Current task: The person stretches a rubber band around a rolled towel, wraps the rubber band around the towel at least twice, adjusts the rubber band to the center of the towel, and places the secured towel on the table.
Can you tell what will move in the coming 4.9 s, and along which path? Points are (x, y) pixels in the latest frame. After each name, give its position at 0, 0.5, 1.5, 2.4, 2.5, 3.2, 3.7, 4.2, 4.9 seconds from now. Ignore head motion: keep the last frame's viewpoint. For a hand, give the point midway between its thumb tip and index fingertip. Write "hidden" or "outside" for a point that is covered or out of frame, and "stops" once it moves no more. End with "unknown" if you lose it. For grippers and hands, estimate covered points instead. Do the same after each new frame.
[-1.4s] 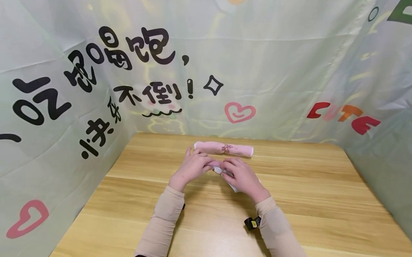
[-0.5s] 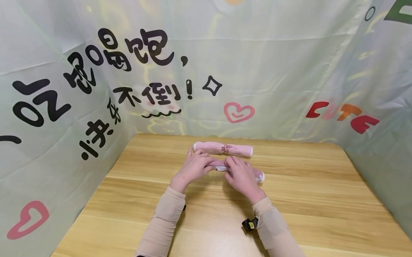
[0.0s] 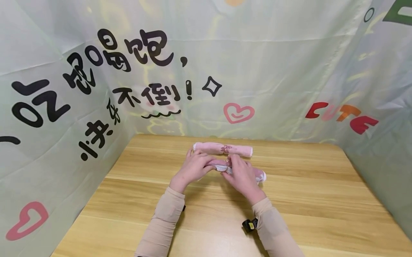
thin tan rubber band: hidden hidden (228, 164) (224, 163) (224, 162) (226, 166) (221, 170) (221, 172) (224, 174)
right hand: (228, 168) (228, 166) (232, 166) (230, 165) (229, 164) (229, 166) (226, 170) (224, 172) (229, 177)

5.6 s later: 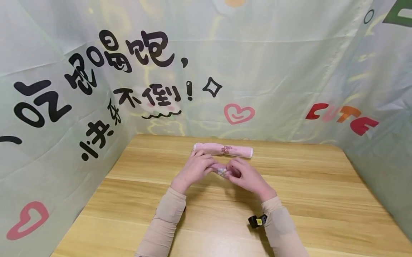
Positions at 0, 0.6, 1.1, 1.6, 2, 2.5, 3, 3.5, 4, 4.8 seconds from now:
thin tan rubber band: (225, 172) (229, 167) (227, 169) (226, 169) (226, 168) (225, 169) (225, 169) (225, 168) (224, 167) (227, 164)
right hand: (231, 175) (230, 167) (232, 168) (232, 169) (231, 169) (229, 169) (228, 171) (229, 172) (230, 170) (239, 165)

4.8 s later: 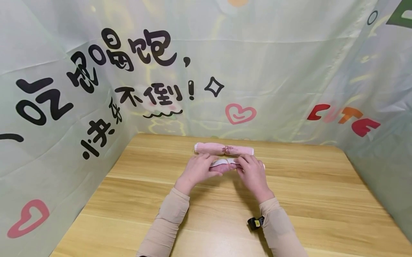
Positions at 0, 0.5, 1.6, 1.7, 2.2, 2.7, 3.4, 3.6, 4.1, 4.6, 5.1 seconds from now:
right hand: (240, 165) (237, 167) (236, 163) (236, 164) (236, 165) (233, 167) (231, 170) (231, 171) (233, 173) (230, 167) (233, 168)

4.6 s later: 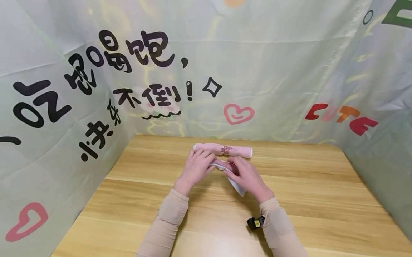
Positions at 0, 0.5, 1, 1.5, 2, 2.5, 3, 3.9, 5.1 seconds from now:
dark pink rolled towel with white edge: (223, 166) (225, 167) (224, 165) (224, 161) (225, 156) (226, 151) (222, 153) (223, 155) (222, 158)
thin tan rubber band: (226, 166) (227, 167) (224, 165) (224, 161) (225, 156) (226, 151) (221, 153) (222, 155) (222, 158)
left hand: (220, 163) (222, 164) (219, 162) (215, 158) (210, 154) (207, 150) (204, 151) (203, 150) (203, 153)
right hand: (229, 167) (232, 169) (240, 170) (247, 166) (251, 160) (252, 156) (249, 158) (250, 161) (250, 162)

